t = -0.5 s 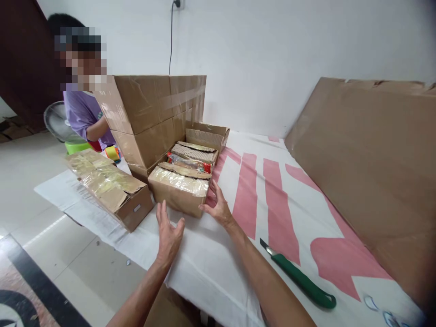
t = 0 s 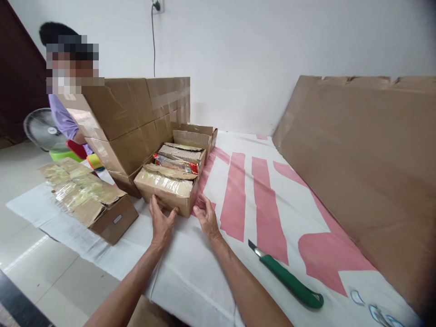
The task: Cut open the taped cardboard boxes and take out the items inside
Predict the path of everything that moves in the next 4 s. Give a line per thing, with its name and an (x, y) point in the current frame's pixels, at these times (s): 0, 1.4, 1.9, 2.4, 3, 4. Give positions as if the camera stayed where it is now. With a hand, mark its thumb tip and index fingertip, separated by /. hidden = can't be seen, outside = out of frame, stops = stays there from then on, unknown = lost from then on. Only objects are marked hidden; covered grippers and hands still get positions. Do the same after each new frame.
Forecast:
small taped cardboard box: (167, 189) (180, 165) stops
small taped cardboard box: (102, 208) (102, 208) (101, 212) (177, 265) (217, 303) (206, 297)
green utility knife: (287, 277) (287, 277) (287, 277) (287, 277) (286, 279) (236, 281)
left hand: (177, 206)/(154, 193) (87, 217)/(50, 198) (64, 201)/(64, 192) (130, 269)/(135, 247) (163, 262)/(164, 235) (173, 270)/(184, 239)
right hand: (194, 205)/(197, 193) (191, 205)/(193, 199) (135, 195)/(135, 192) (228, 233)/(210, 229) (277, 279)/(274, 263) (235, 297)/(223, 276)

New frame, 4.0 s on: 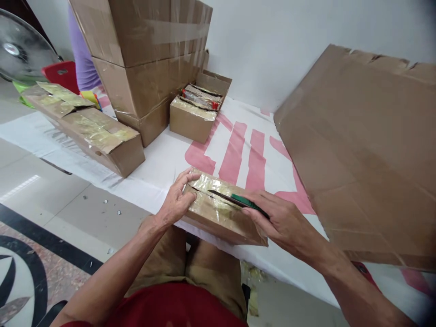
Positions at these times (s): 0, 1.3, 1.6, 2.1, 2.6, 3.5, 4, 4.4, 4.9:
small taped cardboard box: (219, 209) (221, 208) (221, 208) (221, 207) (222, 207) (220, 208) (224, 208) (227, 208) (230, 210)
green utility knife: (243, 202) (247, 211) (242, 210) (243, 211) (248, 214) (249, 217) (272, 226) (293, 229) (309, 249)
left hand: (192, 195)/(200, 177) (192, 195)/(199, 177) (193, 195)/(198, 177) (194, 196)/(198, 177) (194, 196)/(199, 177) (193, 196)/(199, 176) (193, 197)/(200, 177) (193, 198)/(187, 174) (194, 206)/(187, 189)
right hand: (245, 206)/(234, 198) (265, 216)/(257, 221) (255, 212)/(250, 214) (255, 215)/(248, 210) (255, 216)/(249, 210) (256, 213)/(250, 213) (273, 225)/(269, 221) (289, 230)/(285, 224) (264, 212)/(258, 195)

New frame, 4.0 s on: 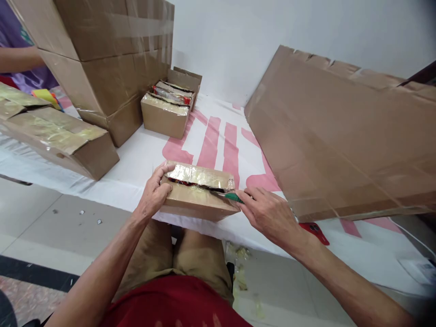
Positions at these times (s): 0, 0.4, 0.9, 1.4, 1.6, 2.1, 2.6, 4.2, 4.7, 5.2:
small taped cardboard box: (199, 193) (202, 192) (203, 192) (207, 187) (206, 186) (202, 192) (199, 198) (227, 160) stops
green utility knife: (233, 196) (257, 202) (260, 214) stops
red snack packet: hidden hidden hidden (216, 186) (216, 186) (200, 186) (195, 174) (243, 196) (191, 206) (207, 199)
left hand: (170, 187)/(176, 168) (170, 186)/(162, 166) (171, 194)/(164, 180) (178, 191)/(170, 185) (173, 195)/(169, 195) (167, 201)/(169, 201) (159, 200)/(164, 198) (203, 196)/(197, 179) (181, 204)/(179, 184) (157, 195)/(142, 173)
right hand: (242, 200)/(239, 198) (259, 205)/(256, 201) (235, 191)/(229, 177) (238, 158)/(234, 163) (233, 157)/(229, 160) (219, 178)/(211, 174) (215, 173)/(212, 177) (229, 188)/(222, 200) (194, 199)/(188, 195) (226, 196)/(230, 179)

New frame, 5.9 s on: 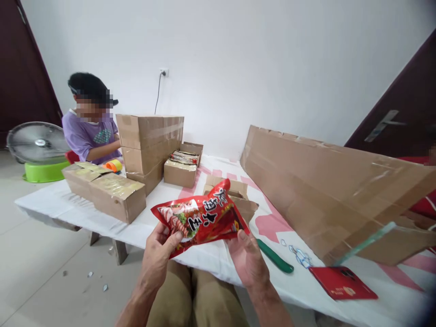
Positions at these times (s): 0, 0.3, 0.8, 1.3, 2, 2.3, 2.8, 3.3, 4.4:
small taped cardboard box: (235, 198) (235, 198) (235, 198) (235, 198) (235, 198) (235, 198) (226, 202) (220, 215) (216, 215)
red snack packet: (201, 220) (195, 234) (174, 220) (179, 183) stops
left hand: (182, 230)/(179, 217) (173, 240)/(173, 221) (159, 228)/(158, 225) (166, 184)/(166, 181) (173, 197)/(172, 189) (176, 199)/(176, 193) (215, 199)/(210, 194) (205, 215)/(200, 212) (212, 210)/(209, 210)
right hand: (239, 228)/(231, 211) (222, 247)/(216, 237) (192, 223)/(191, 220) (188, 190)/(189, 188) (182, 193)/(188, 185) (183, 225)/(179, 211) (252, 214)/(255, 208) (256, 222)/(257, 215) (226, 211)/(224, 206)

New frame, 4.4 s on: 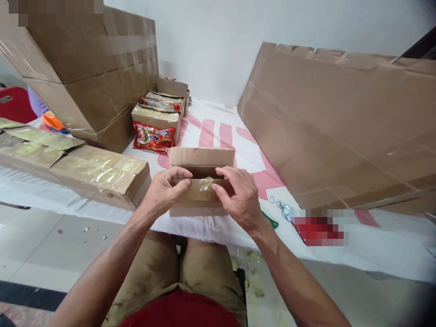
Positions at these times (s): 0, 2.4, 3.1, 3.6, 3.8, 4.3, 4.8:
small taped cardboard box: (201, 184) (200, 177) (203, 177) (205, 200) (206, 199) (211, 194) (211, 193)
left hand: (193, 183)/(191, 179) (187, 237)/(194, 224) (175, 194)/(172, 188) (165, 208)/(170, 205) (165, 205)/(171, 199) (172, 197)/(167, 185) (165, 172)/(166, 170)
right hand: (215, 181)/(212, 175) (300, 291)/(295, 288) (222, 147)/(220, 142) (238, 190)/(229, 190) (239, 188)/(230, 188) (253, 199)/(250, 178) (218, 171)/(209, 175)

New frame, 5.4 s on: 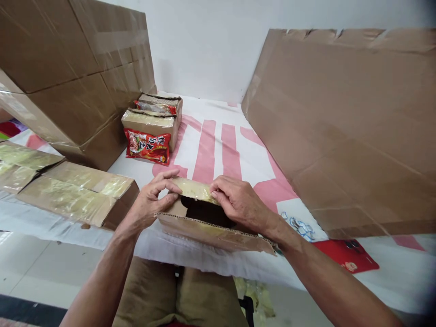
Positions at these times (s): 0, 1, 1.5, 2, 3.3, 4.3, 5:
scrap of clear tape: hidden hidden (205, 192) (239, 172) outside outside hidden
left hand: (180, 193)/(180, 195) (177, 197)/(178, 199) (173, 196)/(178, 199) (168, 198)/(173, 200) outside/(195, 317) outside (151, 252)/(146, 231)
right hand: (215, 191)/(213, 198) (226, 176)/(218, 178) (205, 190)/(204, 197) (245, 165)/(243, 165) outside/(211, 314) outside (289, 293)/(282, 284)

